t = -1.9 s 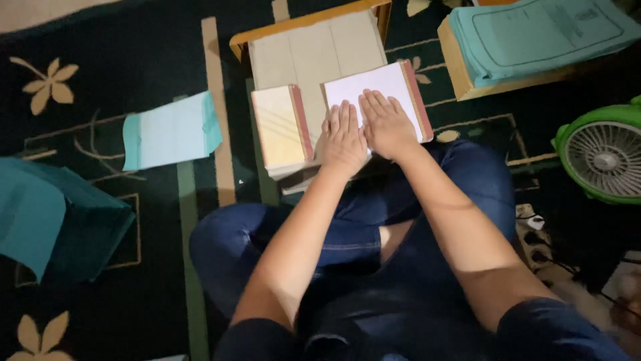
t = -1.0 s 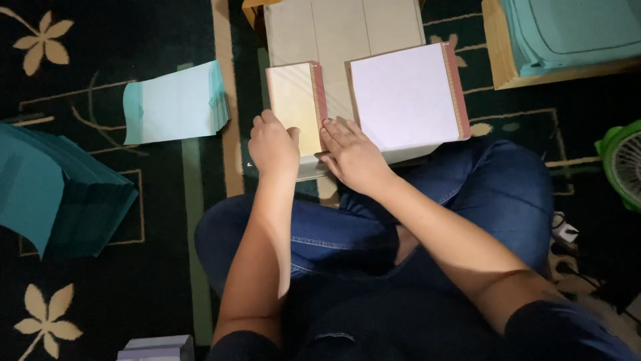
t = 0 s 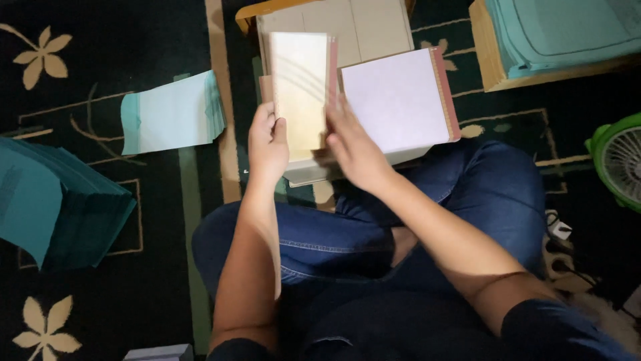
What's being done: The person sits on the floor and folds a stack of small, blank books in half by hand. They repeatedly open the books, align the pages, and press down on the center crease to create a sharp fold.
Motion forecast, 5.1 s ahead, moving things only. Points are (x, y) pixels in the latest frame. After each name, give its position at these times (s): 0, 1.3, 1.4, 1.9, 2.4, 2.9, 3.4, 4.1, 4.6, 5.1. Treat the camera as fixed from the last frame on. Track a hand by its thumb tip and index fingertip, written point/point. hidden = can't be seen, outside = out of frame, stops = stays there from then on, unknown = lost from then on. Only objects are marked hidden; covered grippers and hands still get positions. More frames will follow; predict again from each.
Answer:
cream folded card with maroon edge: (303, 92) (396, 93) (395, 95) stops
left hand: (281, 116)/(284, 103) (382, 135)/(370, 98) (391, 148)/(378, 109) (390, 151)/(379, 114) (387, 148)/(377, 115) (391, 150)/(377, 114) (388, 151)/(375, 117) (402, 86)/(393, 60) (294, 125)/(282, 124) (282, 130)/(264, 123)
right hand: (327, 133)/(320, 98) (444, 98)/(446, 84) (444, 99)/(444, 85) (440, 109)/(441, 98) (401, 124)/(395, 97) (381, 115)/(380, 87) (387, 105)/(380, 76) (410, 112)/(406, 85) (396, 111)/(397, 93) (310, 165)/(303, 143)

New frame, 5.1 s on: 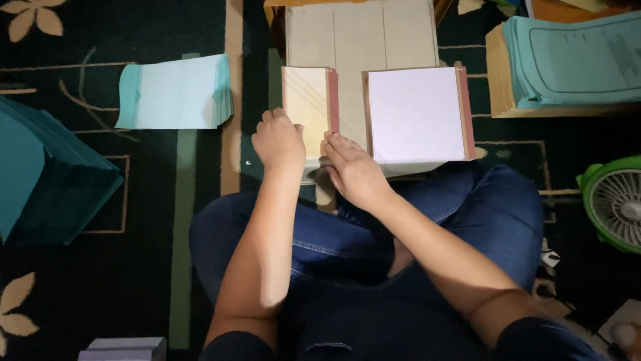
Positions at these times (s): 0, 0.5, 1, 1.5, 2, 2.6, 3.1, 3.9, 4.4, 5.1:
cream folded card with maroon edge: (309, 110) (309, 110) (309, 110) (308, 111) (309, 108) (330, 83) (382, 103) (425, 85) (422, 105) (418, 110)
left hand: (298, 129)/(281, 120) (294, 128)/(283, 127) (287, 128)/(278, 124) (289, 124)/(276, 122) (287, 125)/(281, 124) (296, 112)/(301, 108) (350, 125)/(362, 114) (380, 133)/(372, 136) (390, 151)/(386, 126) (392, 163)/(389, 132)
right hand: (327, 169)/(323, 146) (330, 170)/(322, 145) (330, 170)/(323, 147) (321, 181)/(315, 157) (321, 185)/(313, 166) (339, 161)/(344, 152) (382, 134)/(405, 101) (462, 106)/(467, 107) (456, 115)/(461, 117) (452, 128)/(459, 121)

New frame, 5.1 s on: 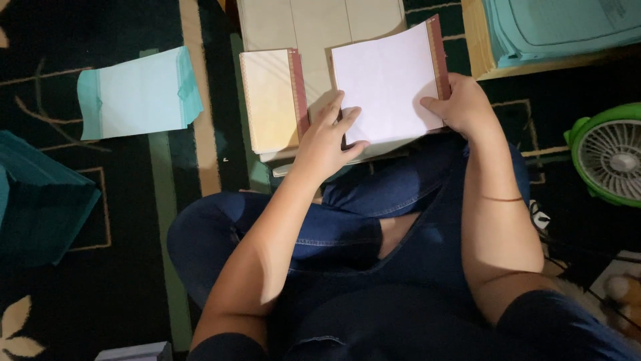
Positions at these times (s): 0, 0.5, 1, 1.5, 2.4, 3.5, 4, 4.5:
left hand: (366, 144)/(359, 111) (366, 145)/(361, 111) (366, 144)/(360, 111) (367, 145)/(363, 111) (375, 127)/(366, 100) (376, 134)/(359, 106) (399, 70)/(389, 43) (380, 141)/(381, 113)
right hand: (426, 99)/(434, 90) (426, 103)/(444, 84) (414, 104)/(442, 66) (406, 109)/(437, 65) (385, 104)/(374, 79) (399, 115)/(404, 85) (403, 119)/(409, 87) (387, 166)/(392, 98)

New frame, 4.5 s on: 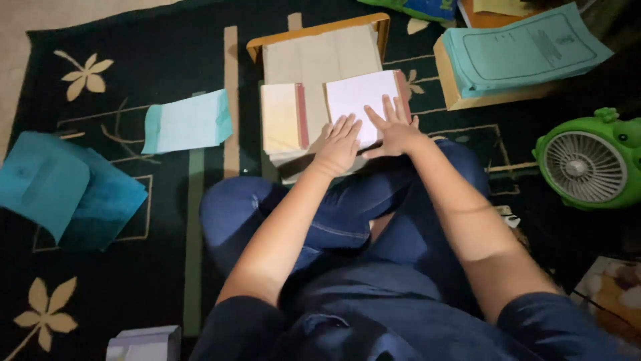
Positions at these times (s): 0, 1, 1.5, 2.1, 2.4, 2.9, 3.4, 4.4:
cream folded card with maroon edge: (283, 117) (283, 117) (283, 117) (283, 117) (283, 117) (283, 117) (272, 87) (288, 132)
stack of opened white cards: (367, 110) (367, 110) (367, 110) (367, 110) (367, 110) (367, 110) (350, 76) (370, 127)
small beige table with wooden frame: (324, 85) (324, 85) (324, 85) (324, 85) (324, 85) (324, 85) (306, 61) (323, 99)
left hand: (359, 141)/(361, 122) (309, 159)/(268, 124) (302, 144)/(246, 117) (291, 114)/(231, 104) (286, 111)/(237, 108) (260, 120)/(248, 116) (247, 111)/(259, 117) (276, 184)/(265, 177)
right hand: (363, 158)/(366, 109) (368, 156)/(362, 108) (360, 143)/(355, 97) (345, 114)/(339, 68) (342, 112)/(336, 65) (342, 102)/(380, 60) (391, 93)/(381, 98) (426, 144)/(417, 145)

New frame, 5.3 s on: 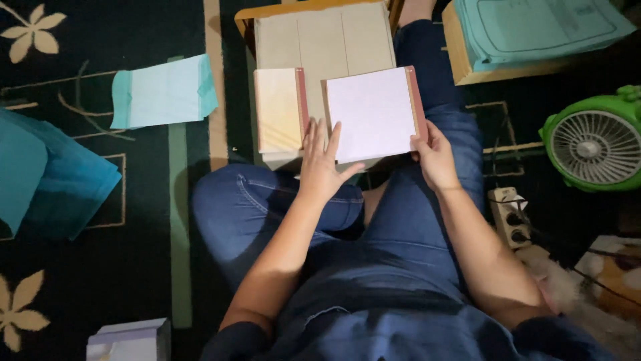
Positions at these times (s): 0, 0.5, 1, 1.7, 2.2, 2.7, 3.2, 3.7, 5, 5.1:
cream folded card with maroon edge: (281, 110) (281, 110) (281, 110) (281, 110) (281, 110) (281, 110) (281, 109) (279, 106) (348, 92) (366, 92)
stack of opened white cards: (375, 113) (374, 111) (379, 97) (389, 93) (378, 112) stops
left hand: (363, 166)/(339, 122) (354, 159)/(340, 137) (345, 115)/(316, 94) (354, 115)/(342, 106) (351, 125)/(331, 92) (361, 125)/(366, 104) (284, 127)/(244, 112) (276, 132)/(256, 130) (355, 147)/(330, 117) (365, 141)/(346, 115)
right hand: (410, 134)/(418, 119) (427, 119)/(429, 113) (422, 112)/(423, 99) (414, 113)/(421, 92) (408, 114)/(412, 108) (391, 123)/(385, 92) (374, 125)/(369, 99) (295, 144)/(298, 122) (358, 122)/(355, 124) (370, 118)/(369, 121)

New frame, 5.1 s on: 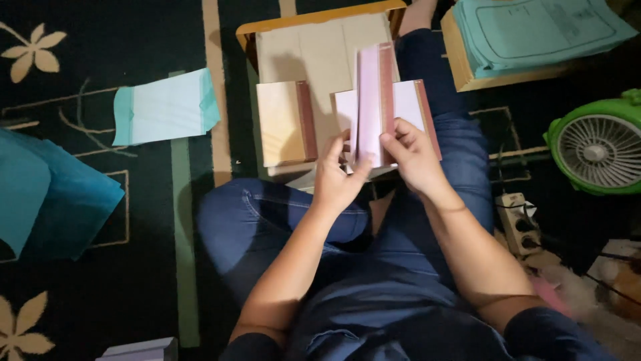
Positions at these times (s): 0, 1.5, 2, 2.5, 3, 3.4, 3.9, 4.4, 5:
cream folded card with maroon edge: (374, 105) (385, 125) stops
left hand: (375, 156)/(355, 129) (384, 169)/(370, 148) (381, 171)/(366, 150) (381, 168)/(364, 147) (381, 169)/(364, 147) (384, 171)/(364, 149) (371, 123)/(356, 98) (352, 158)/(347, 151) (287, 150)/(264, 141)
right hand: (379, 132)/(378, 135) (414, 142)/(428, 116) (411, 146)/(416, 121) (383, 138)/(374, 115) (368, 131)/(372, 106) (364, 124)/(369, 100) (373, 125)/(370, 101) (366, 126)/(368, 101) (303, 164)/(302, 136)

